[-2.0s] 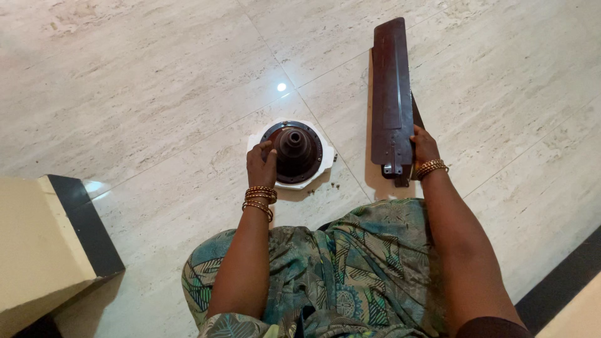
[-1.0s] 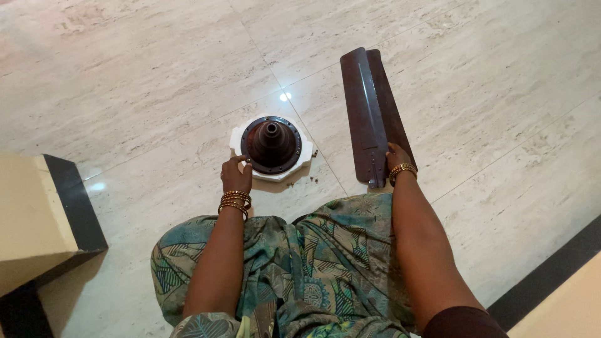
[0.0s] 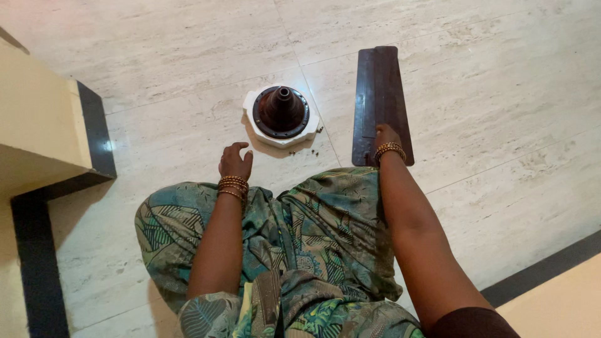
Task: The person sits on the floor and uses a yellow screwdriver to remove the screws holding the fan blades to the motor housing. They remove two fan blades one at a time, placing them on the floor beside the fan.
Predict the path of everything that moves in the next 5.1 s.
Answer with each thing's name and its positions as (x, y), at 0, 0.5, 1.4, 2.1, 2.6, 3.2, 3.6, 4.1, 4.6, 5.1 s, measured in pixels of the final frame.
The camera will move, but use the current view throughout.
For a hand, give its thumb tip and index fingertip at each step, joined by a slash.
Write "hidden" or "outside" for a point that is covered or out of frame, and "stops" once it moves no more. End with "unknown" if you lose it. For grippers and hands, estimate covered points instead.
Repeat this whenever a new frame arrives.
pair of small screws: (319, 130) (319, 130) (319, 130) (319, 130) (319, 130) (319, 130) (317, 126) (326, 136) (334, 143) (334, 143)
pair of small screws: (292, 153) (292, 153) (292, 153) (292, 153) (292, 153) (292, 153) (292, 153) (292, 153) (284, 153) (294, 172)
left hand: (250, 154)/(245, 147) (277, 193)/(273, 184) (284, 206)/(279, 207) (278, 176)/(277, 170) (272, 169)/(265, 150) (271, 163)/(268, 135) (269, 162)/(270, 134) (266, 162)/(270, 134) (264, 158)/(271, 134) (263, 150)/(259, 132)
right hand: (380, 130)/(378, 127) (286, 177)/(279, 168) (296, 203)/(299, 197) (316, 151)/(315, 145) (315, 154)/(311, 144) (319, 155)/(318, 152) (317, 137)/(316, 128) (332, 137)/(334, 136) (284, 163)/(282, 158) (304, 151)/(305, 142)

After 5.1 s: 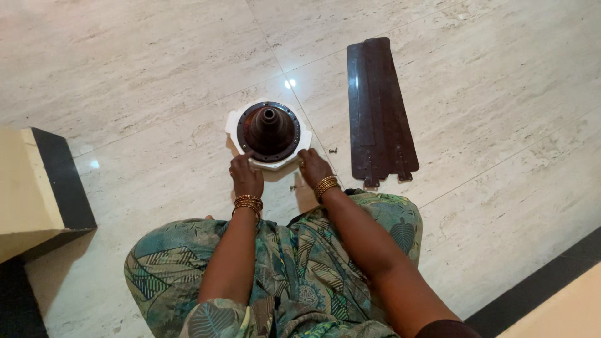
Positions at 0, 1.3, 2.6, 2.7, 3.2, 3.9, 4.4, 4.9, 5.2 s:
fan motor housing on white foam base: (269, 134) (275, 143) (277, 152) stops
brown cone-shaped fan canopy: (269, 123) (269, 123) (269, 123) (269, 123) (269, 123) (274, 144) (292, 131) (321, 156) (316, 165)
yellow screwdriver: hidden hidden (353, 166) (356, 164) (289, 202) (254, 170) stops
left hand: (256, 171)/(249, 152) (236, 147)/(227, 145) (259, 177)/(250, 160) (262, 195)/(256, 178) (288, 216)/(283, 190) (255, 178)/(252, 179) stops
right hand: (300, 165)/(300, 156) (318, 149)/(307, 131) (345, 168)/(351, 161) (349, 167)/(354, 159) (302, 193)/(297, 189) (268, 159)/(294, 124) (289, 140)/(316, 119) (351, 150)/(326, 143) (338, 150)/(313, 147)

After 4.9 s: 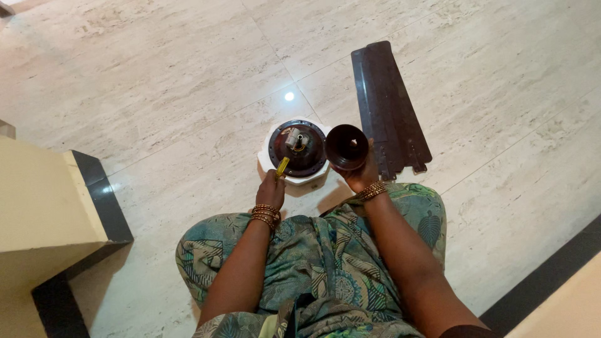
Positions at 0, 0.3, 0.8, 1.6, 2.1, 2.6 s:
brown cone-shaped fan canopy: (347, 146) (342, 155) (401, 138) (357, 177) (387, 152) (386, 150)
yellow screwdriver: (281, 169) (282, 168) (284, 170) (285, 172) (282, 172) (299, 173)
right hand: (374, 139)/(348, 135) (361, 140)/(336, 140) (408, 137)/(414, 130) (352, 185)/(363, 161) (379, 154)/(403, 139) (291, 233)/(278, 210)

